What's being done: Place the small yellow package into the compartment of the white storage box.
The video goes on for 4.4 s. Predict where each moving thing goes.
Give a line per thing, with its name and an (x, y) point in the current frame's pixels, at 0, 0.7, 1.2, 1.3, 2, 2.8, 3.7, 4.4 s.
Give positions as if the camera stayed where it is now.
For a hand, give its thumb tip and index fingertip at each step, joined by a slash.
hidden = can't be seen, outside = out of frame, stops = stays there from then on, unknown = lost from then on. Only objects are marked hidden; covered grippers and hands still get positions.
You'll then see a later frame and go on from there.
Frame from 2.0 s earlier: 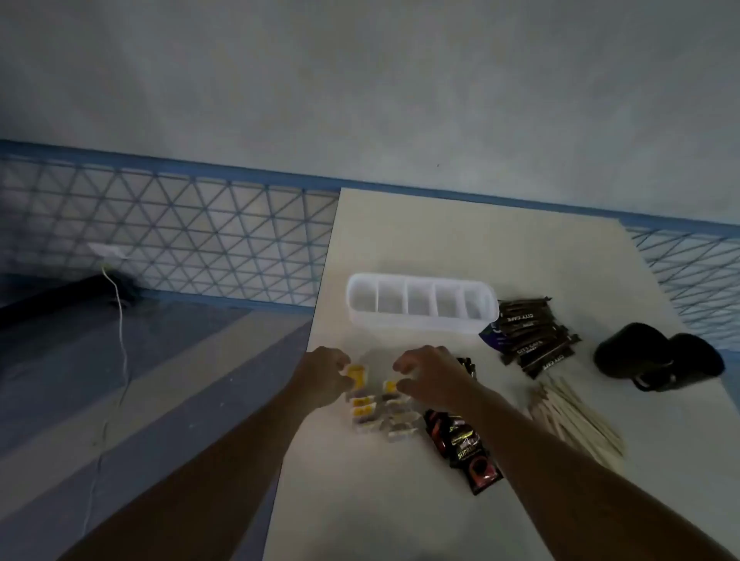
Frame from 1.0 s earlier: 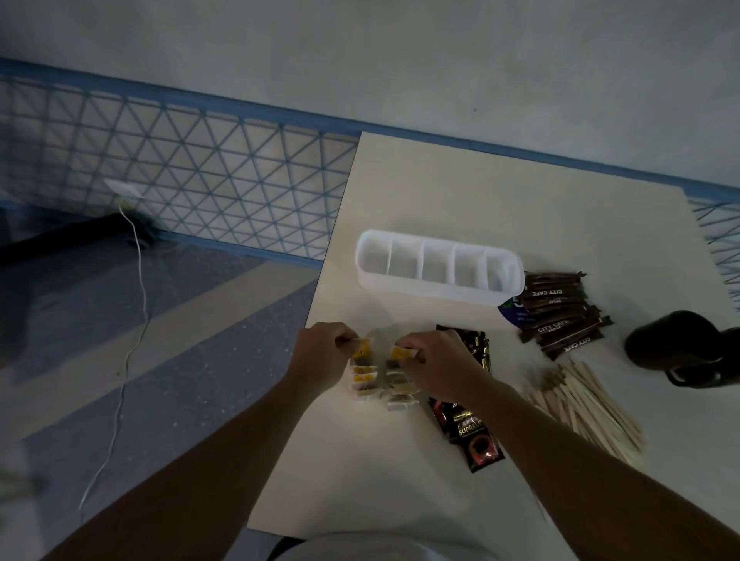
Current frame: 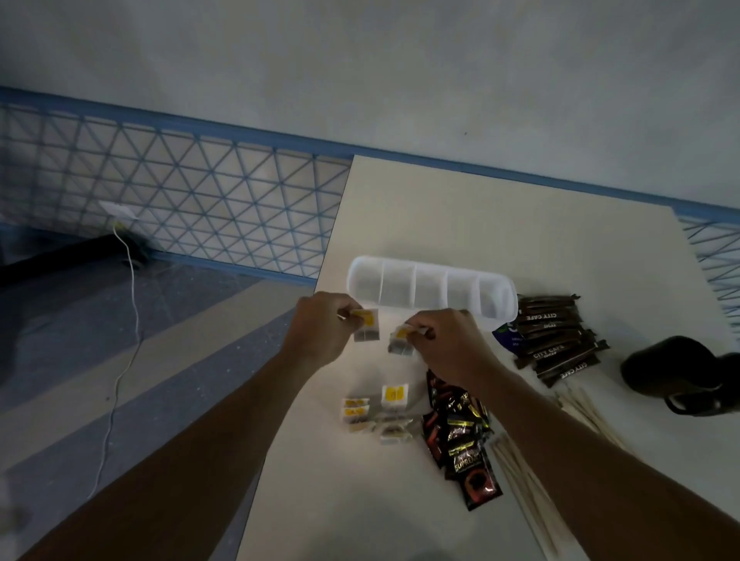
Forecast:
yellow-tagged tea bags: (367, 324) (367, 281) (372, 289) (371, 287) (371, 281) stops
yellow-tagged tea bags: (402, 339) (395, 282) stops
yellow-tagged tea bag: (356, 408) (356, 408) (356, 408) (356, 408) (356, 408) (356, 408) (355, 402) (365, 329)
yellow-tagged tea bag: (394, 396) (394, 396) (394, 396) (394, 396) (394, 396) (394, 396) (395, 400) (404, 341)
left hand: (362, 316)/(359, 311) (364, 269)/(366, 269) (367, 270)/(372, 270) (367, 270)/(373, 270) (367, 267)/(372, 255) (368, 341)/(364, 334) (360, 403)/(361, 394) (368, 319)/(369, 321)
right hand: (412, 334)/(404, 331) (407, 281)/(395, 275) (407, 278)/(397, 269) (407, 278)/(396, 270) (411, 280)/(399, 265) (394, 373)/(391, 358) (387, 417)/(387, 400) (409, 335)/(401, 331)

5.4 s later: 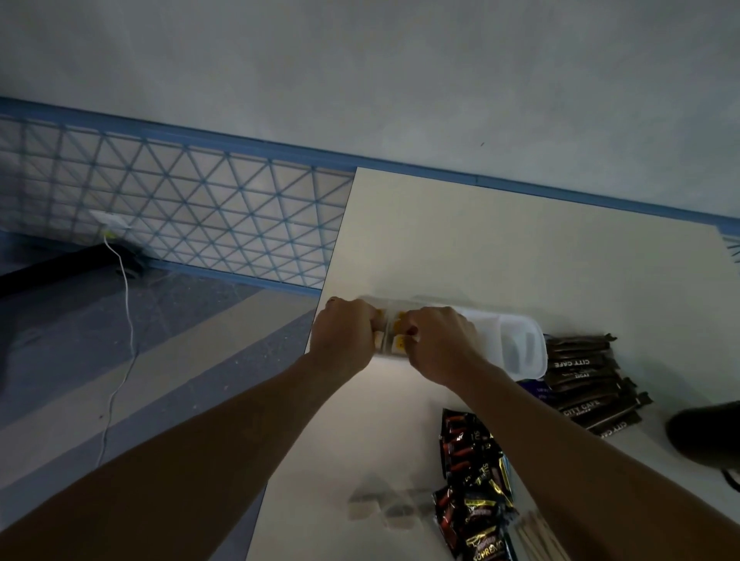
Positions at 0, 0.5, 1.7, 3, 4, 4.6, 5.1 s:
yellow-tagged tea bag: (378, 338) (377, 337) (368, 361) hidden hidden hidden hidden
yellow-tagged tea bag: (400, 339) (403, 338) (401, 355) (401, 355) hidden hidden hidden
yellow-tagged tea bag: (364, 505) (364, 505) hidden (368, 338) (380, 328) stops
yellow-tagged tea bag: (400, 514) (400, 514) (400, 514) (427, 346) (403, 328) (406, 333) (403, 335)
left hand: (373, 331)/(381, 326) (368, 329)/(380, 320) (390, 534)/(378, 475) (364, 336)/(367, 329) (377, 320)/(378, 318) (370, 328)/(374, 331) (364, 329)/(374, 326)
right hand: (410, 335)/(400, 327) (418, 334)/(407, 331) (400, 556)/(394, 501) (430, 342)/(421, 342) (419, 328)/(407, 322) (420, 336)/(412, 330) (414, 338)/(400, 327)

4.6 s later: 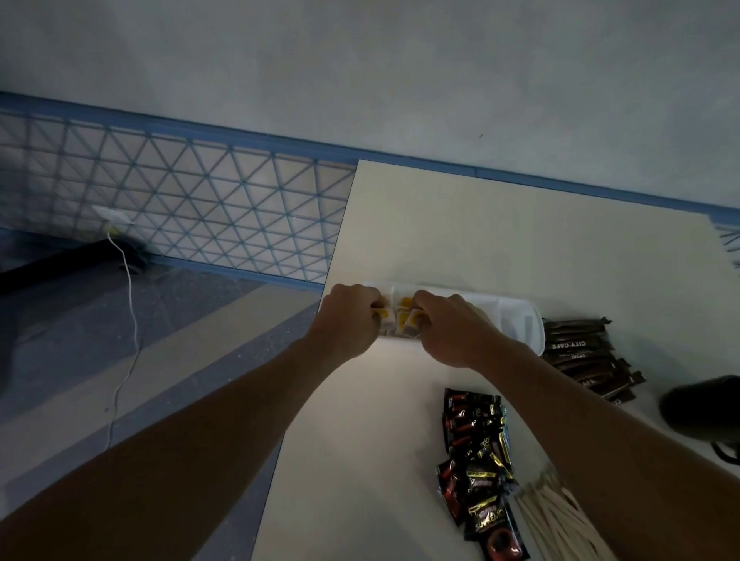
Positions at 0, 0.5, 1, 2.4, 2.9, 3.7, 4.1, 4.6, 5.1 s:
yellow-tagged tea bag: (383, 316) (380, 314) (378, 311) (354, 296) (362, 299) (370, 317) (370, 320) (371, 319) (373, 326)
yellow-tagged tea bag: (409, 316) (406, 318) (407, 320) (371, 313) (378, 309) hidden hidden (400, 322) (404, 323)
left hand: (375, 310)/(378, 314) (369, 312)/(378, 309) (367, 304)/(375, 304) (357, 291)/(358, 295) (359, 295)/(364, 294) (361, 299)/(376, 303) (359, 308)/(373, 301) (361, 304)/(368, 296) (364, 311)/(371, 295)
right hand: (422, 317)/(415, 312) (417, 319)/(403, 310) (399, 323)/(398, 318) (371, 346)/(379, 350) (368, 350)/(368, 339) (375, 322)/(364, 322) (378, 321)/(366, 319) (390, 323)/(381, 312) (422, 315)/(412, 303)

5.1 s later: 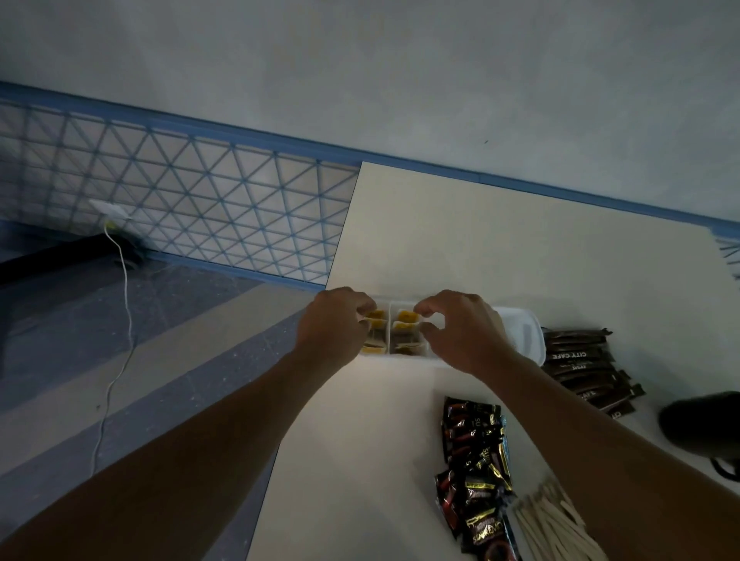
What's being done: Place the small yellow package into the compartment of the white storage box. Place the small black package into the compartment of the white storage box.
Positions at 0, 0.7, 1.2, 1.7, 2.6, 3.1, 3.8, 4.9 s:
bunch of black coffee sachets: (474, 493) (474, 493) (474, 493) (474, 493) (482, 504) (484, 497) (486, 489) (479, 439)
left hand: (365, 317)/(373, 300) (368, 300)/(381, 298) (371, 311)/(379, 297) (400, 322)/(406, 318) (475, 515)/(467, 465) (480, 510)/(472, 478) (477, 489)/(475, 482) (517, 477)/(515, 448)
right hand: (424, 323)/(414, 310) (426, 317)/(413, 313) (427, 319)/(418, 308) (467, 330)/(455, 321) (491, 544)/(494, 454) (489, 520)/(505, 466) (505, 493)/(502, 479) (506, 420)/(479, 400)

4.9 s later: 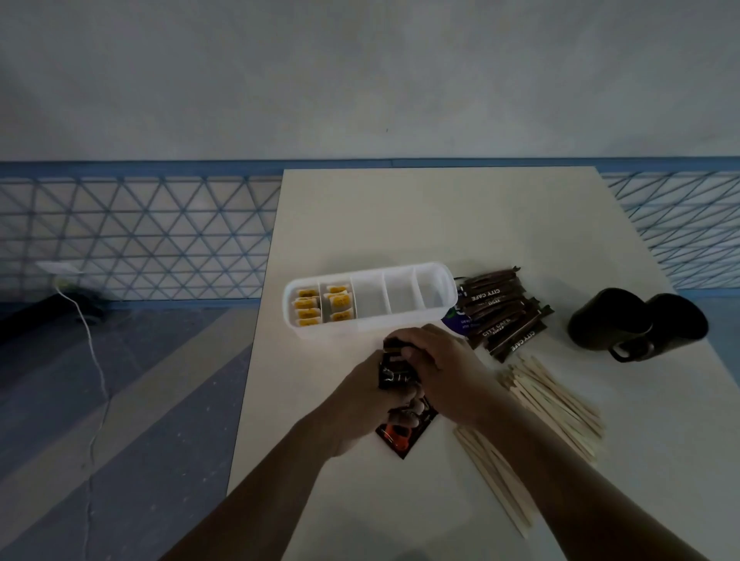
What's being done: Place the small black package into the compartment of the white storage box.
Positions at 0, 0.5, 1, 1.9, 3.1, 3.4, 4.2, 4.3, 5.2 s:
bunch of black coffee sachets: (398, 370) (387, 336) (380, 303) (368, 289) stops
left hand: (423, 387)/(423, 367) (377, 343)/(387, 333) (372, 320)/(373, 309) (355, 328)/(338, 280) (354, 325)/(335, 268) (354, 326)/(336, 268) (356, 322)/(335, 262) (360, 310)/(340, 259) (407, 428)/(397, 375)
right hand: (410, 346)/(388, 336) (407, 324)/(400, 299) (392, 307)/(379, 289) (385, 288)/(368, 273) (373, 309)/(363, 268) (370, 301)/(360, 264) (374, 277)/(371, 242) (381, 278)/(380, 247) (428, 391)/(436, 365)

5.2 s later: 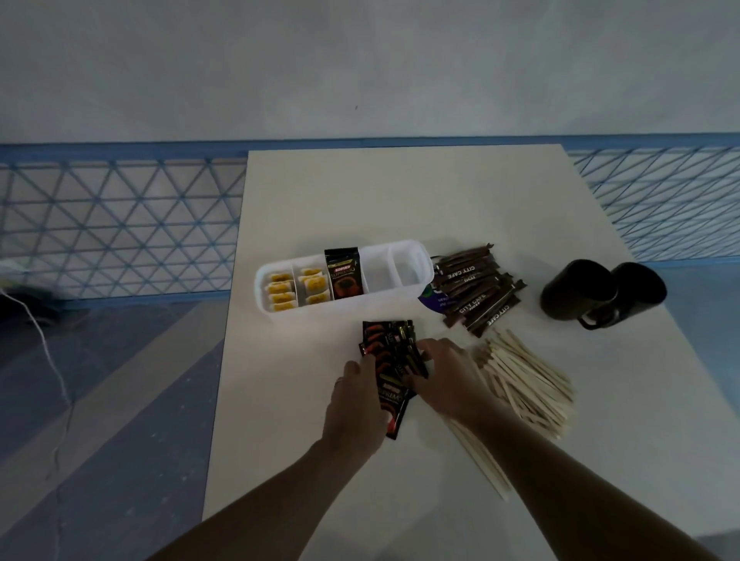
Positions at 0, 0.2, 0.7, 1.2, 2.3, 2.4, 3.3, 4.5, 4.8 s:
bunch of black coffee sachets: (393, 364) (390, 364) (391, 366) (387, 354) (375, 324) (376, 325) (361, 258) (347, 282) (346, 282)
loose black coffee sachets: (392, 412) (392, 414) (393, 418) (389, 374) stops
left hand: (390, 407)/(377, 356) (391, 407)/(378, 357) (391, 397)/(379, 361) (392, 365)/(387, 352) (372, 335)/(367, 333) (374, 333)/(369, 332) (331, 298)/(305, 249) stops
right hand: (408, 369)/(415, 344) (404, 367)/(411, 351) (391, 383)/(396, 358) (404, 357)/(395, 357) (399, 314)/(385, 311) (398, 315)/(388, 327) (360, 265)/(355, 247) (354, 284)/(343, 264) (349, 265)/(346, 258)

